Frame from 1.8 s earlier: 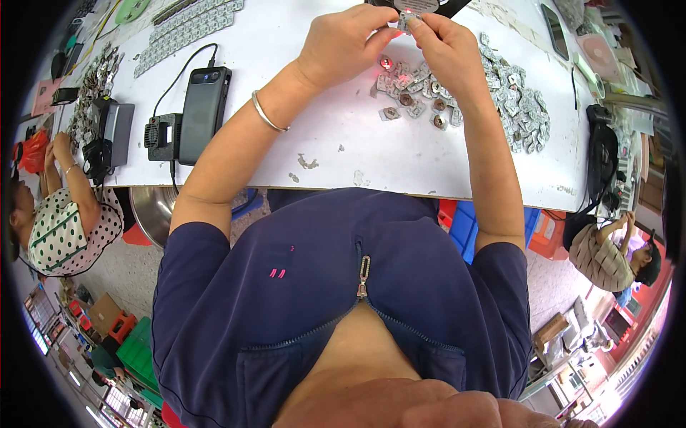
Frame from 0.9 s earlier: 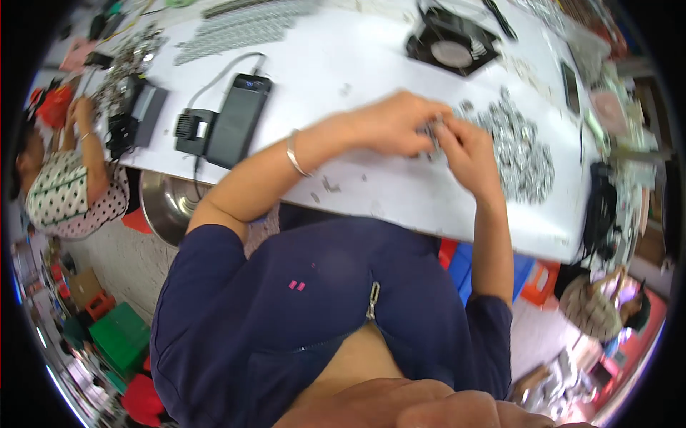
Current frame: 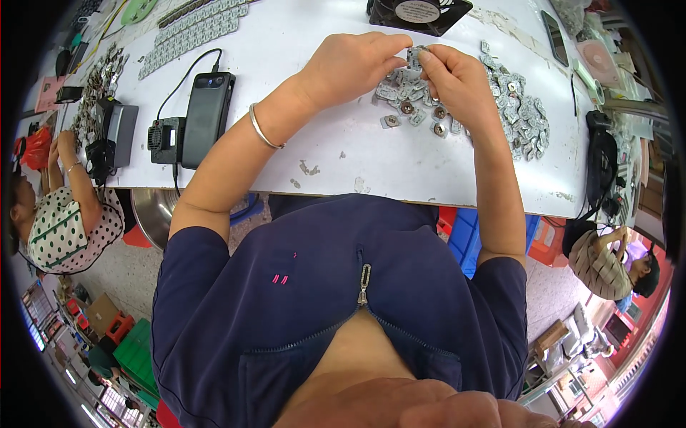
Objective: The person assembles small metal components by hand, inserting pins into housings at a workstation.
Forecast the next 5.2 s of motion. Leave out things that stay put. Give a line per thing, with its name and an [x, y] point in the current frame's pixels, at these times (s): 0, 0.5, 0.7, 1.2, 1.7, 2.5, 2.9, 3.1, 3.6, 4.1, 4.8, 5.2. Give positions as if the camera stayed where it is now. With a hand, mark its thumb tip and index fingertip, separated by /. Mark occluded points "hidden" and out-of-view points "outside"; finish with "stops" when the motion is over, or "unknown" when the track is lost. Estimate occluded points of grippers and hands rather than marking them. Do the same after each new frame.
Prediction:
round coin cell battery: hidden hidden hidden hidden hidden hidden hidden [416, 63] [421, 78] [423, 74] hidden hidden
small square LED circuit board: [415, 57] [408, 41] [403, 36] [407, 47] [409, 41] [405, 32] [409, 32] hidden hidden hidden hidden hidden
left hand: [394, 57]/[407, 43] [390, 42]/[395, 31] [395, 37]/[391, 35] [397, 41]/[394, 45] [394, 39]/[393, 37] [390, 32]/[395, 20] [396, 43]/[396, 28] [404, 64]/[405, 55] [396, 87]/[444, 60] [404, 86]/[399, 89] [406, 85]/[388, 101] [394, 68]/[399, 79]
right hand: [422, 56]/[418, 68] [414, 38]/[410, 49] [410, 34]/[404, 45] [413, 50]/[409, 60] [408, 45]/[406, 54] [406, 34]/[405, 43] [411, 33]/[410, 48] [416, 70]/[417, 81] [424, 84]/[418, 87] [421, 81]/[419, 92] [414, 77]/[406, 91] [415, 69]/[409, 83]

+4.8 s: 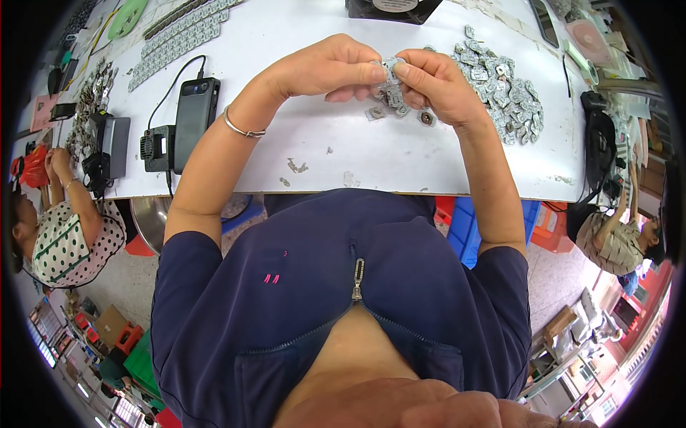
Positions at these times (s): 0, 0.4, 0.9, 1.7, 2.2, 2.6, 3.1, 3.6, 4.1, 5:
round coin cell battery: hidden hidden hidden hidden [432, 57] [396, 64] hidden hidden hidden [322, 95]
small square LED circuit board: [393, 68] [395, 55] [393, 43] [385, 12] [428, 53] hidden hidden hidden hidden hidden
small square LED circuit board: hidden hidden hidden hidden hidden [381, 70] [394, 52] [394, 46] [383, 22] hidden
left hand: [386, 74]/[371, 93] [373, 59]/[380, 70] [373, 46]/[383, 31] [371, 26]/[371, 14] [385, 59]/[402, 48] [368, 68]/[421, 37] [373, 58]/[394, 30] [375, 45]/[386, 31] [375, 36]/[373, 21] [262, 20]/outside
right hand: [395, 66]/[389, 81] [396, 58]/[391, 73] [396, 43]/[407, 60] [388, 14]/[391, 30] [428, 62]/[425, 57] [399, 68]/[392, 68] [396, 58]/[392, 67] [398, 45]/[392, 58] [390, 24]/[388, 37] [332, 98]/[328, 91]

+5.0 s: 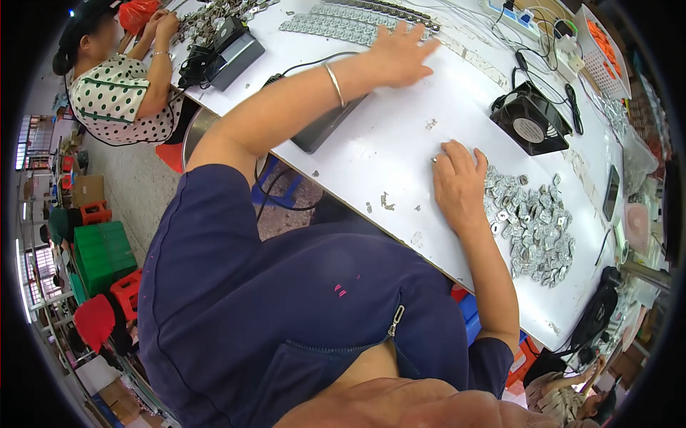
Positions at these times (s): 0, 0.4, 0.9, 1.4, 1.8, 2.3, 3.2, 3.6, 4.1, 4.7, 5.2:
long strip of small circuit boards: [338, 33] [322, 32] [331, 28] [315, 52] [298, 83] [276, 126] [256, 114] [338, 134] [503, 198] [501, 193] [470, 176]
round coin cell battery: [434, 160] [465, 181] [507, 213] [512, 222] [510, 216] [479, 222] [468, 199] [492, 206] [520, 221] [517, 197] [515, 197]
heap of small circuit boards: [494, 195] [542, 223] [530, 223] [530, 223] [530, 223] [530, 223] [530, 223] [530, 223] [530, 223] hidden hidden
small square LED circuit board: hidden hidden hidden hidden hidden hidden hidden hidden [509, 210] [512, 196] [511, 197]
left hand: [427, 68]/[436, 46] [381, 55]/[395, 38] [358, 39]/[358, 35] [357, 24]/[360, 16] [445, 23]/[433, 5] [334, 157]/[346, 144] [312, 117]/[327, 99] [520, 177]/[520, 144] [505, 208]/[508, 205] [504, 192]/[496, 187] [506, 199]/[496, 199]
right hand: [439, 168]/[441, 162] [508, 190]/[511, 181] [509, 216]/[513, 208] [511, 225]/[515, 218] [506, 220]/[510, 213] [479, 223]/[479, 217] [470, 201]/[469, 195] [490, 208]/[488, 203] [519, 228]/[508, 222] [513, 198]/[508, 211] [516, 196]/[503, 202]

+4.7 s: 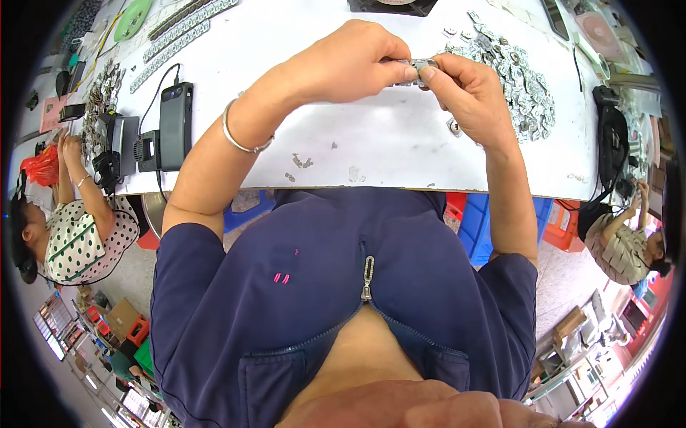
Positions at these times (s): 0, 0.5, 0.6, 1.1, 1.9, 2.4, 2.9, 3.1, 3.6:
long strip of small circuit boards: [401, 75] [343, 85] [313, 75] [298, 45] [298, 45] [298, 45] [349, 85] [386, 78] [295, 50]
small square LED circuit board: [421, 70] [418, 72] [419, 56] [413, 36] [424, 37] hidden hidden hidden hidden
left hand: [407, 71]/[398, 72] [407, 78]/[401, 85] [407, 65]/[410, 58] [392, 34]/[402, 23] [407, 44]/[408, 33] [411, 80]/[434, 53] [405, 66]/[387, 77] [409, 67]/[399, 77] [396, 53]/[411, 33]
right hand: [423, 70]/[430, 87] [422, 67]/[413, 82] [426, 57]/[415, 70] [414, 35]/[412, 51] [424, 39]/[424, 55] [416, 70]/[413, 74] [428, 62]/[426, 75] [427, 67]/[427, 81] [426, 53]/[425, 72]

